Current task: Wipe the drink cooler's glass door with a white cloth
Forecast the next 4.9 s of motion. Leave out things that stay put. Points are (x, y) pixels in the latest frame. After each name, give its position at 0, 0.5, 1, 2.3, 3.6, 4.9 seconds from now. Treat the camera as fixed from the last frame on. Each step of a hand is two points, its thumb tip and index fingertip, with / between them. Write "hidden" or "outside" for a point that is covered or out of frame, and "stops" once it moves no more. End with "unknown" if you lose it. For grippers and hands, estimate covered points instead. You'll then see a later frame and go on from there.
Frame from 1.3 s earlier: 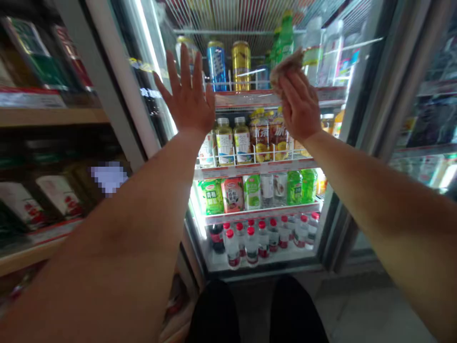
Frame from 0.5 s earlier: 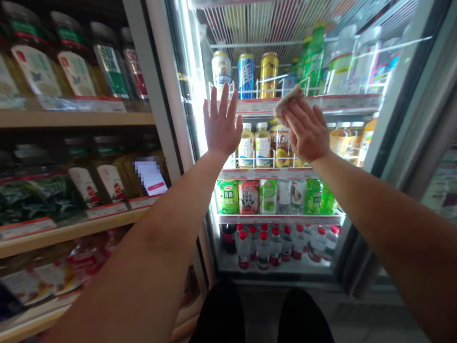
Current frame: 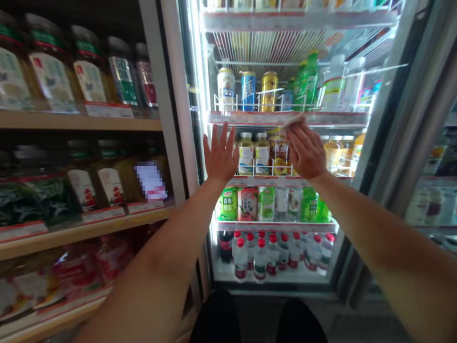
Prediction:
white cloth: (293, 125) (287, 137) (241, 140) (374, 168) (287, 156) (289, 191)
left hand: (236, 148)/(235, 126) (236, 148)/(235, 127) (236, 148)/(234, 128) (235, 149)/(235, 127) (228, 192)/(225, 177) (227, 192)/(225, 176)
right hand: (292, 147)/(287, 130) (287, 158)/(283, 141) (246, 162)/(232, 148) (351, 180)/(364, 165) (283, 173)/(282, 156) (296, 205)/(285, 197)

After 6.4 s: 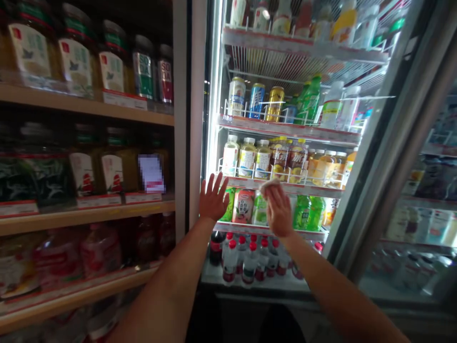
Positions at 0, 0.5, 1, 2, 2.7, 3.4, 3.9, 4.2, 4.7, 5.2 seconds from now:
white cloth: (269, 189) (266, 200) (346, 230) (270, 191) (246, 218) (247, 207) (246, 200) (262, 183) (289, 189) (320, 193)
right hand: (269, 204)/(265, 188) (271, 216)/(262, 203) (331, 231)/(344, 223) (270, 208)/(265, 191) (258, 231)/(243, 221) (254, 220)/(243, 209) (252, 214)/(242, 202) (262, 200)/(258, 184) (285, 201)/(286, 186) (310, 201)/(316, 187)

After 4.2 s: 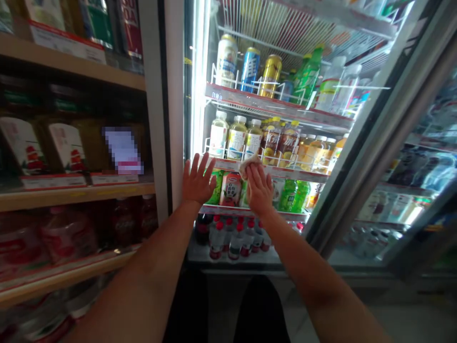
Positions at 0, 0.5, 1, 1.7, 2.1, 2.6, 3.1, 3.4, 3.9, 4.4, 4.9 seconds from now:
white cloth: (251, 167) (278, 174) (307, 178) (337, 173) (340, 157) (315, 148) (278, 139) (253, 129) (212, 125) (236, 97) (285, 89)
right hand: (250, 184)/(247, 168) (273, 186)/(276, 171) (298, 186)/(304, 173) (323, 182)/(333, 171) (323, 169)/(334, 156) (303, 161)/(313, 145) (268, 155)/(272, 137) (249, 151)/(249, 131) (218, 145)/(208, 125) (240, 120)/(233, 98) (279, 114)/(279, 93)

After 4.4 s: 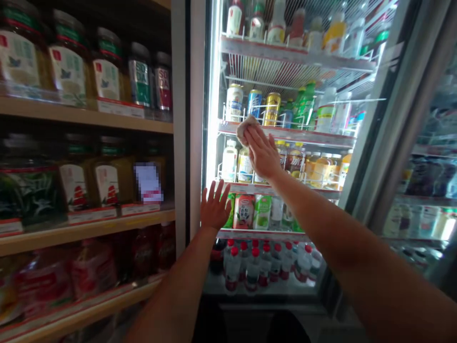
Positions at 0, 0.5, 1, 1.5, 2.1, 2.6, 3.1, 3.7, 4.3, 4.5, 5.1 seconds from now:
white cloth: (247, 130) (288, 120) (332, 123) (343, 161) (328, 209) (294, 218) (267, 213) (246, 218) (239, 208) (242, 200) (239, 176)
right hand: (252, 148)/(244, 130) (285, 140)/(284, 122) (321, 141)/(325, 124) (332, 176)/(338, 161) (317, 221)/(325, 206) (292, 235)/(289, 220) (270, 231)/(264, 215) (253, 230)/(242, 220) (245, 222)/(234, 212) (248, 214)/(238, 201) (243, 192)/(235, 177)

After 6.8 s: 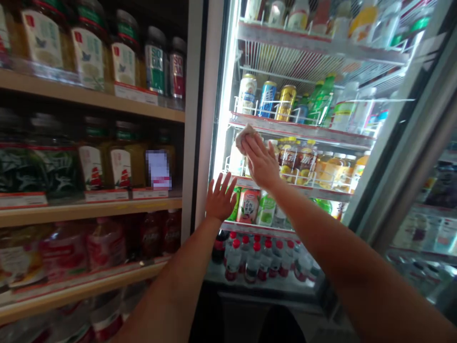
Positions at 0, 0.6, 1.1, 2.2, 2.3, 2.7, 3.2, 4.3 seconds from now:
white cloth: (246, 139) (250, 132) (260, 108) (303, 137) (292, 148) (320, 161) (358, 176) (288, 204)
right hand: (250, 157)/(241, 139) (254, 151)/(245, 133) (261, 129)/(253, 112) (298, 156)/(295, 140) (294, 164)/(289, 150) (317, 175)/(314, 162) (347, 189)/(350, 174) (291, 215)/(285, 199)

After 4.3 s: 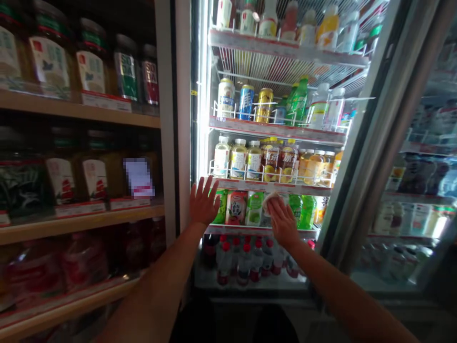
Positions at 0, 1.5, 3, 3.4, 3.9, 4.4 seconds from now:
white cloth: (271, 204) (238, 214) (275, 212) (274, 205) (260, 222) (248, 214)
right hand: (274, 214)/(267, 200) (246, 229)/(232, 219) (279, 225)/(271, 214) (278, 219)/(273, 206) (265, 233)/(255, 221) (253, 222)/(245, 213)

